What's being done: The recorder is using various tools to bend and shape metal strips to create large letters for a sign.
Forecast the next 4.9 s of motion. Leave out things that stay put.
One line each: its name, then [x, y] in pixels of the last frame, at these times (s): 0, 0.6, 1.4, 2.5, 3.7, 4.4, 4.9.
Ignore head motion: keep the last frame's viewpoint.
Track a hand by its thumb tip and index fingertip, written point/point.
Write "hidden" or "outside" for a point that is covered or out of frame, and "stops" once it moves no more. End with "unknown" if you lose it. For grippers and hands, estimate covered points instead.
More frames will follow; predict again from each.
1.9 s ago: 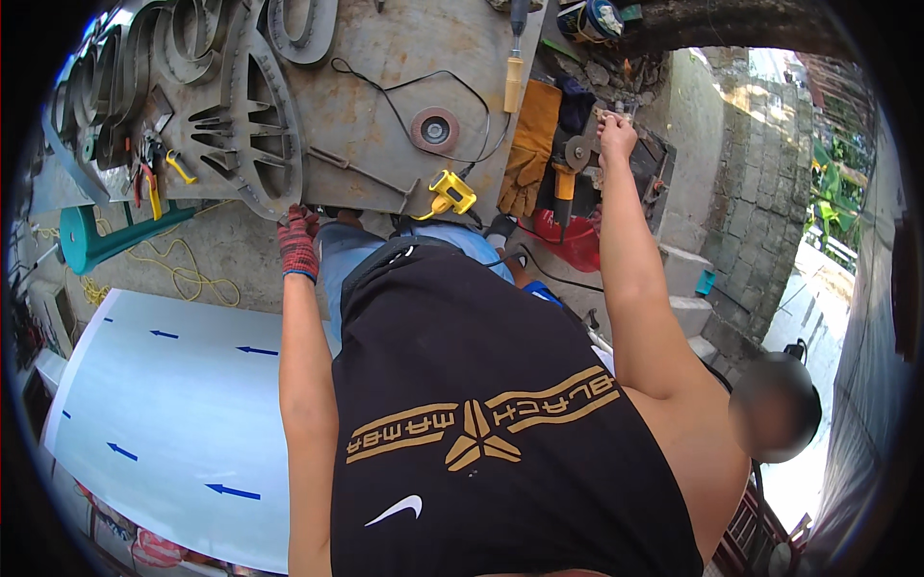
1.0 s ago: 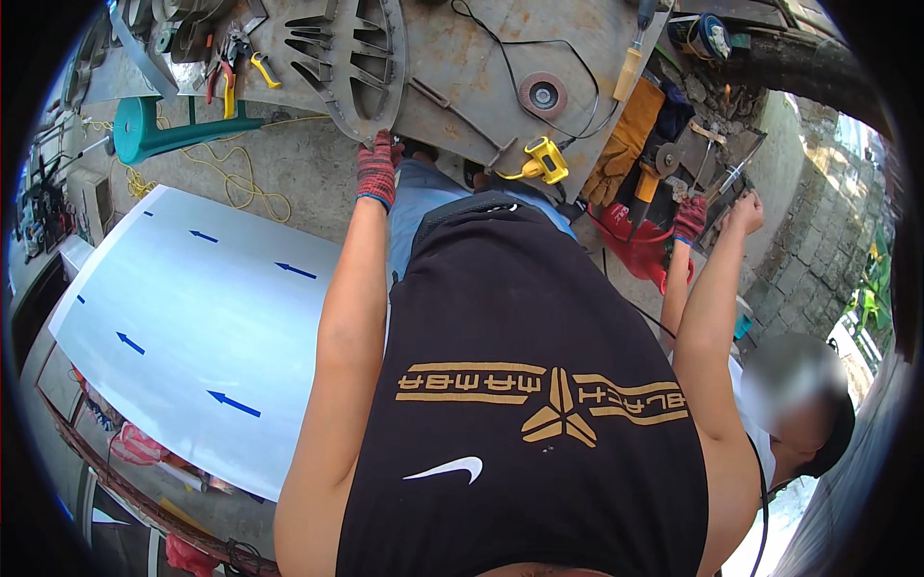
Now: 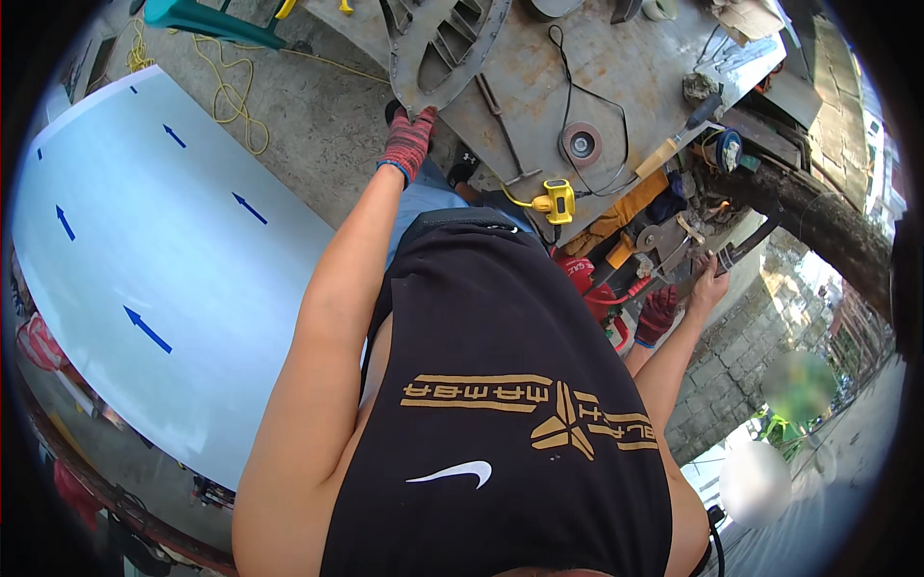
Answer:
hatchet-head soldering iron with wooden handle: [726, 258] [572, 34] [522, 42] [517, 40] [512, 39] stops
right hand: [716, 255]/[713, 253] [609, 40]/[600, 14] [547, 35]/[544, 23] [547, 29]/[532, 20] [546, 31]/[531, 20] [541, 26]/[529, 15] [546, 24]/[536, 12]

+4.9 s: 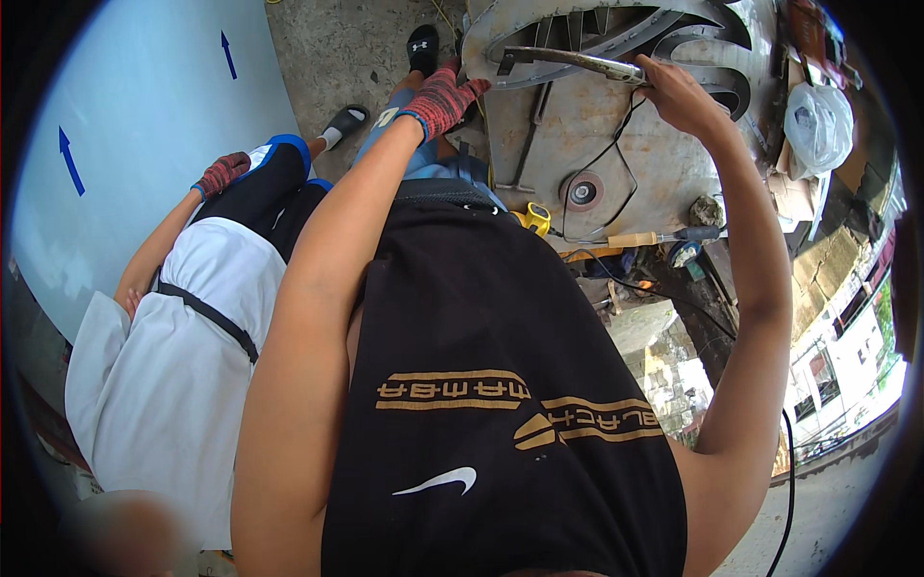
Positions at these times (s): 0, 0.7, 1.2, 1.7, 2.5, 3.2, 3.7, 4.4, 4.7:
hatchet-head soldering iron with wooden handle: [609, 68] [667, 319] [596, 351] [585, 353] [589, 357] hidden hidden hidden hidden
T-handled steel bending tool: [530, 136] [530, 136] [530, 136] [530, 136] [530, 136] [530, 136] [530, 136] [536, 132] [551, 155]
left hand: [488, 84]/[468, 65] [475, 68]/[460, 58] [476, 63]/[461, 56] [478, 64]/[461, 59] [489, 72]/[476, 57] [480, 68]/[462, 54] [473, 73]/[445, 45] [459, 82]/[467, 61] [424, 89]/[427, 63]
right hand: [643, 86]/[644, 70] [656, 315]/[651, 310] [595, 345]/[592, 341] [583, 348]/[580, 341] [580, 349]/[574, 346] [619, 236]/[625, 228] [531, 168]/[538, 162] [524, 168]/[539, 169] [547, 198]/[557, 196]

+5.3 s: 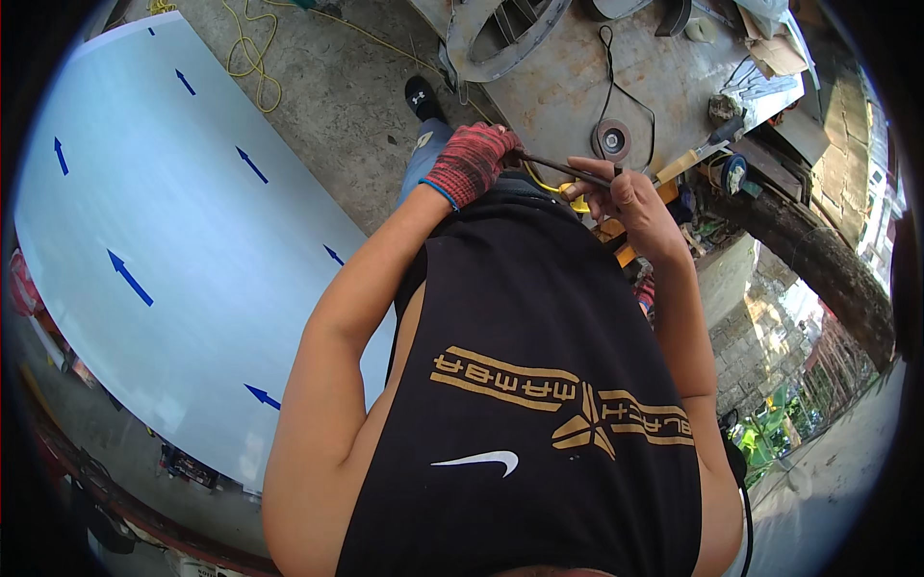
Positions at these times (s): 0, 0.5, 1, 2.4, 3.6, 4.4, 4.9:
T-handled steel bending tool: [560, 167] [553, 142] [547, 157] [492, 81] stops
left hand: [505, 163]/[514, 151] [501, 139]/[510, 127] [483, 133]/[494, 119] [477, 100]/[469, 75] [472, 88]/[469, 74] stops
right hand: [596, 170]/[572, 166] [578, 166]/[584, 122] [644, 152]/[620, 120] [510, 77]/[515, 86] [500, 78]/[523, 81] stops

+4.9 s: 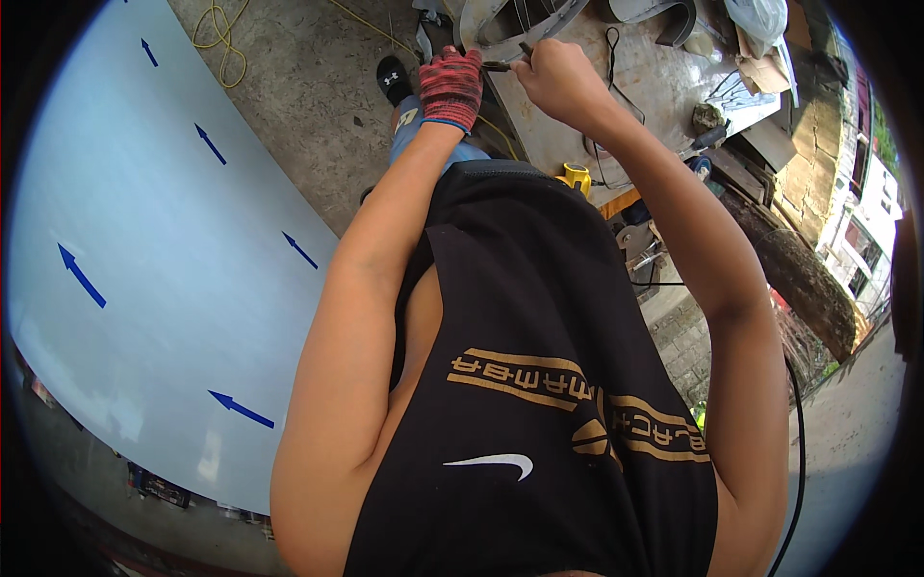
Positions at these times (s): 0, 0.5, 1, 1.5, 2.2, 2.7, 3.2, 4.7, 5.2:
right hand: [515, 64]/[537, 74] [510, 53]/[530, 77] [516, 57]/[533, 86] [507, 69]/[524, 73] [518, 69]/[535, 79] [516, 63]/[533, 78] [539, 63]/[548, 86] [528, 71]/[542, 87] [531, 67]/[539, 72]

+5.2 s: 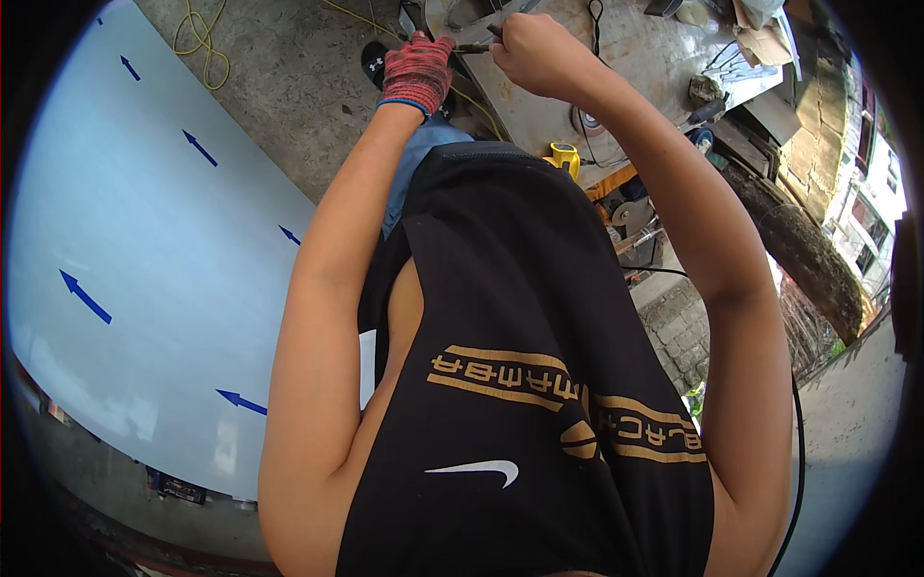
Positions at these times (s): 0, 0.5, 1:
T-handled steel bending tool: [472, 48] [472, 49] [526, 56]
left hand: [442, 67]/[447, 42] [444, 72]/[447, 41] [412, 60]/[392, 40]
right hand: [503, 49]/[514, 53] [499, 46]/[519, 55] [547, 59]/[555, 73]

